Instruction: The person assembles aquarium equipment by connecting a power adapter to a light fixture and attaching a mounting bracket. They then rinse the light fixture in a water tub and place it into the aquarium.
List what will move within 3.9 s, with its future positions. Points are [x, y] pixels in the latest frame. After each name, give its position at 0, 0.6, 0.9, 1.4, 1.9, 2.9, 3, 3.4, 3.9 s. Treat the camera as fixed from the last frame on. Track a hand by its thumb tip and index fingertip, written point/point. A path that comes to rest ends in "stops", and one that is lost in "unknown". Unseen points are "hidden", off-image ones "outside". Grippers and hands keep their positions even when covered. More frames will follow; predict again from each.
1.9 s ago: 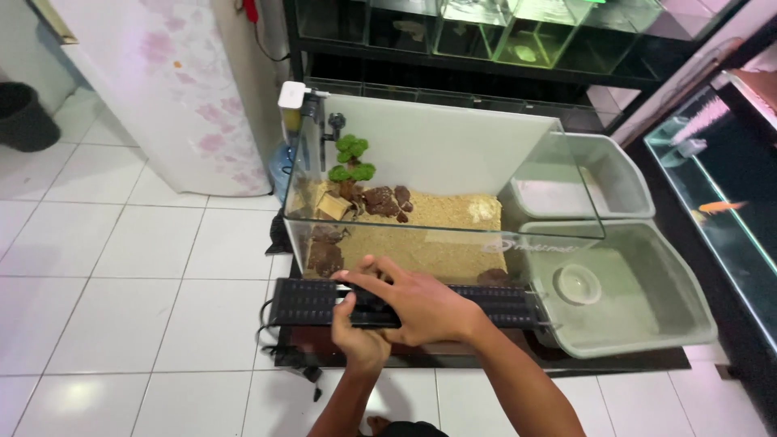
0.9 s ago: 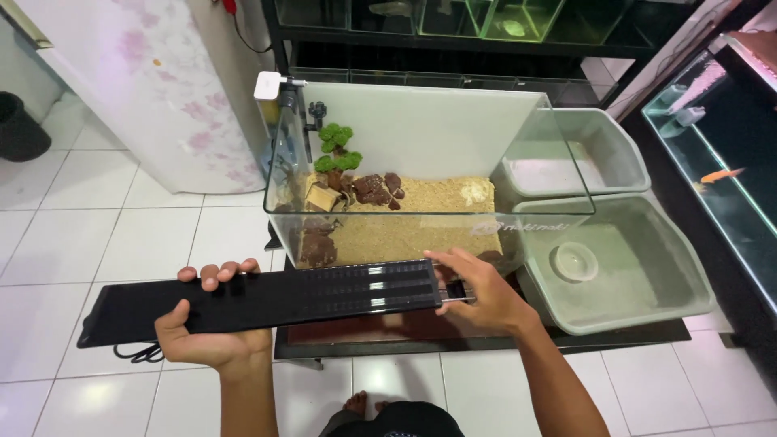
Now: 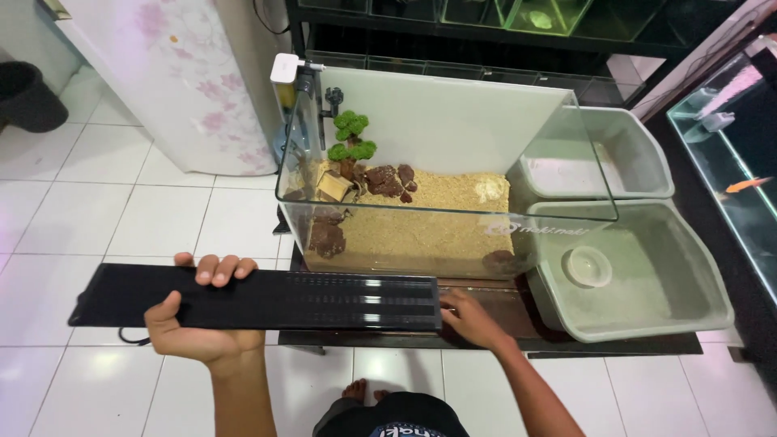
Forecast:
black LED light bar: [257, 300] [266, 316] [259, 325] [278, 326] [307, 312] [340, 254] [341, 249] [346, 234] [298, 313]
black power adapter with cord: hidden hidden hidden hidden hidden [251, 320] [252, 327] [158, 389] [237, 326]
metal wire mounting bracket: [447, 303] [454, 296] [473, 315] stops
left hand: [176, 301]/[183, 263] [182, 316]/[188, 284] [174, 331]/[179, 298] [201, 327]/[207, 303] [248, 304]/[248, 277] [285, 312]/[264, 297] [279, 317]/[274, 312] [124, 362]/[141, 343] [210, 319]/[217, 299]
right hand: [439, 308]/[432, 302] [446, 298]/[456, 277] [385, 290]/[392, 288] [441, 298]/[431, 285] [430, 320]/[415, 272] [413, 296]/[376, 239] [414, 296]/[380, 239] [402, 293]/[375, 237] [349, 368]/[335, 312]

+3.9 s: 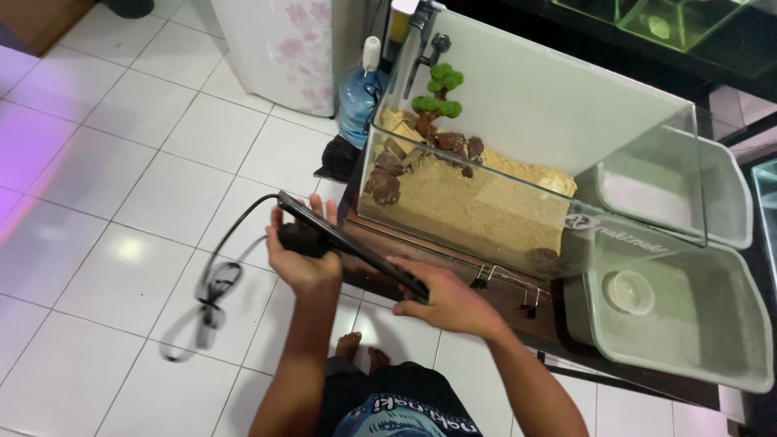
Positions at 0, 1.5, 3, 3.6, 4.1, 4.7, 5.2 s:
black LED light bar: [354, 246] [420, 224] [383, 262] [413, 263] [417, 260] [409, 258] [405, 253]
black power adapter with cord: [303, 239] [404, 224] [383, 251] [412, 252] [418, 255] [419, 263] [412, 251]
metal wire mounting bracket: [529, 303] [529, 303] [504, 281] [502, 293] [502, 293] [496, 288] [498, 280]
metal wire mounting bracket: [482, 278] [482, 278] [482, 278] [489, 279] [493, 295] [488, 291] [494, 286]
left hand: [268, 229]/[279, 213] [412, 249]/[405, 232] [350, 249]/[355, 255] [377, 245]/[375, 261] [383, 242]/[371, 257] [371, 244]/[346, 268] [379, 236]/[345, 256]
right hand: [391, 310]/[388, 257] [428, 272]/[421, 234] [501, 290]/[505, 269] [513, 291]/[504, 295] [504, 287]/[494, 292] [498, 283]/[488, 287] [503, 279]/[492, 286]

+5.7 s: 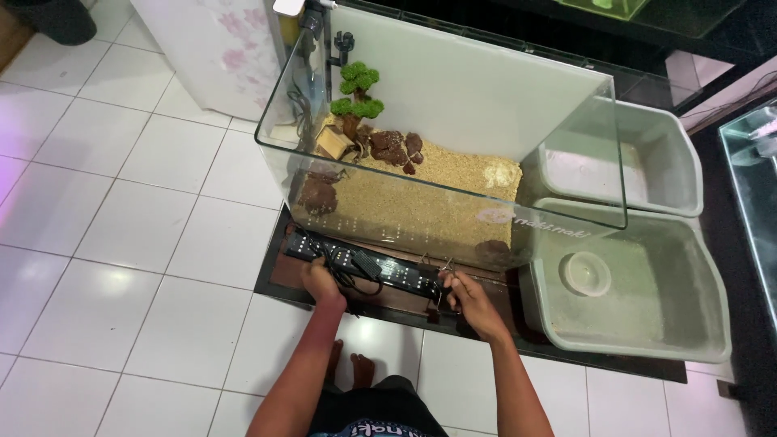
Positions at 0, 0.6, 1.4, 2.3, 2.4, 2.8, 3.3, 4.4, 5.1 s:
metal wire mounting bracket: [447, 279] [408, 270] [337, 291] [367, 327] [365, 338] [392, 318] [348, 344] [360, 344] [369, 322]
metal wire mounting bracket: [435, 291] [392, 273] [301, 260] [344, 273] [346, 282] [320, 315] [333, 331] [344, 329] [357, 302]
left hand: [323, 255]/[315, 253] [383, 280]/[353, 247] [278, 241]/[288, 228] [343, 267]/[376, 274] [329, 265]/[374, 284] [322, 268]/[373, 323] [359, 342]/[354, 342] [367, 308]/[379, 334] [378, 298]/[375, 300]
right hand: [451, 275]/[441, 282] [419, 271]/[413, 283] [347, 314]/[357, 274] [359, 318]/[361, 277] [364, 343]/[364, 284] [402, 336]/[401, 259] [359, 342]/[330, 298] [378, 336]/[343, 275] [368, 328]/[362, 269]

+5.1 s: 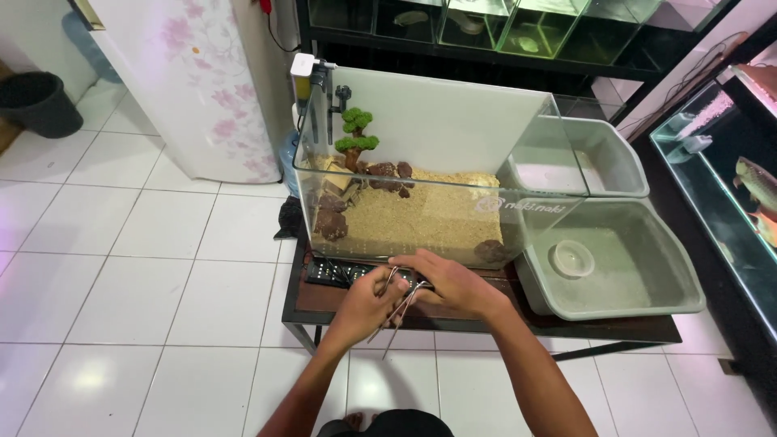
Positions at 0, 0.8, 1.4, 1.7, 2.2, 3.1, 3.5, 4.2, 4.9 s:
metal wire mounting bracket: [407, 297] [410, 274] [408, 271] [403, 265] [419, 271] [463, 281] [592, 301] [661, 258] [587, 149]
metal wire mounting bracket: [388, 291] [398, 276] [399, 273] [395, 268] [412, 275] [459, 282] [588, 300] [656, 256] [583, 151]
left hand: [408, 281]/[404, 287] [407, 284]/[394, 247] [402, 275]/[396, 247] [400, 275]/[395, 248] [427, 274]/[413, 249] [471, 302]/[463, 287] [575, 313]/[570, 296] [643, 274]/[642, 252] [583, 171]/[552, 160]
right hand: [408, 297]/[391, 258] [414, 292]/[403, 252] [408, 277]/[421, 251] [419, 273]/[419, 245] [447, 250]/[416, 258] [480, 276]/[464, 263] [616, 308]/[602, 287] [653, 269]/[656, 254] [582, 155]/[580, 139]

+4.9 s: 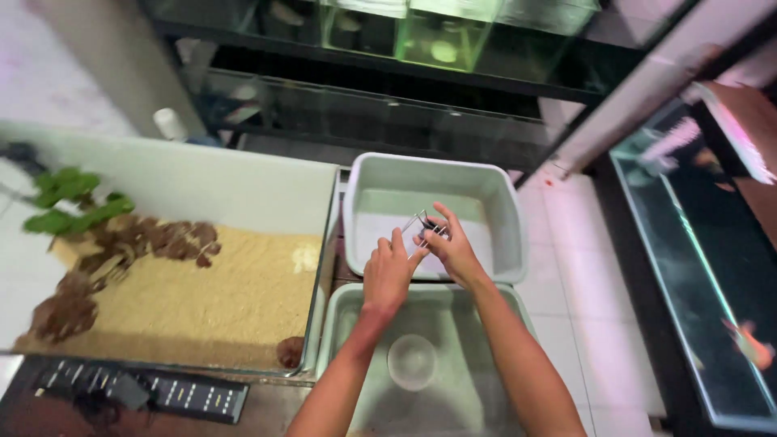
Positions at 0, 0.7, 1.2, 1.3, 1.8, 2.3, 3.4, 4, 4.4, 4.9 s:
black LED light bar: [143, 390] [143, 390] [143, 390] [143, 390] [143, 390] [143, 390] [143, 390] [148, 380] [130, 394] outside
black power adapter with cord: [129, 391] [129, 391] [129, 391] [129, 391] [129, 391] [129, 391] [129, 391] [129, 391] [129, 406] outside
metal wire mounting bracket: [426, 228] [378, 211] [372, 208] [373, 206] [368, 225] stops
metal wire mounting bracket: [422, 231] [376, 215] [370, 211] [371, 209] [368, 220] stops
left hand: [426, 254]/[395, 232] [390, 241]/[367, 227] [368, 227]/[360, 217] [373, 218]/[367, 211] [425, 238]/[427, 235] [436, 390]/[445, 385] outside [121, 389]/[124, 385] [112, 391]/[103, 401] outside
right hand: [424, 233]/[436, 205] [379, 213]/[371, 196] [374, 213]/[373, 194] [383, 202]/[381, 193] [441, 226]/[435, 228] [448, 393]/[439, 384] outside [175, 413]/[166, 367] outside/[143, 382] outside/[39, 426]

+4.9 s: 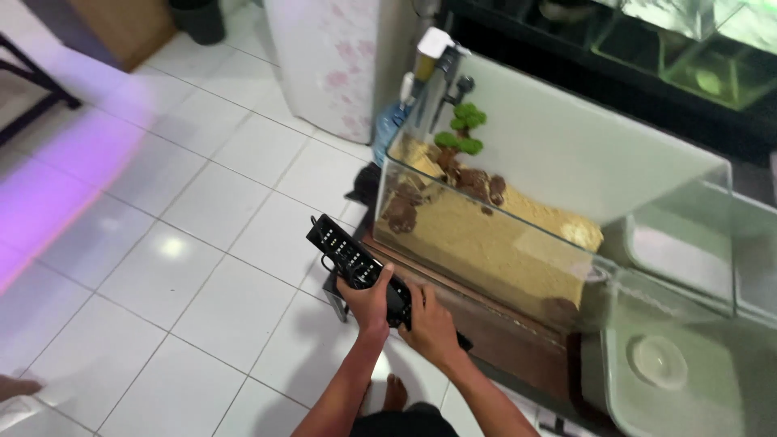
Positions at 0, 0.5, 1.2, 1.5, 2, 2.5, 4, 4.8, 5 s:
black LED light bar: [386, 284] [352, 295] [477, 364] outside outside outside [655, 235] [670, 223] [684, 198]
black power adapter with cord: [396, 297] [343, 308] [468, 391] outside outside outside [673, 244] [683, 233] [694, 207]
left hand: [390, 266]/[346, 267] [344, 270]/[340, 267] [487, 391]/[463, 340] outside/[615, 422] outside outside [687, 220]/[641, 225] [700, 211]/[654, 192] [719, 188]/[688, 157]
right hand: [402, 324]/[407, 282] [350, 333]/[352, 289] [448, 414]/[488, 360] outside outside outside [697, 259]/[676, 245] [686, 246]/[685, 237] [682, 226]/[686, 219]

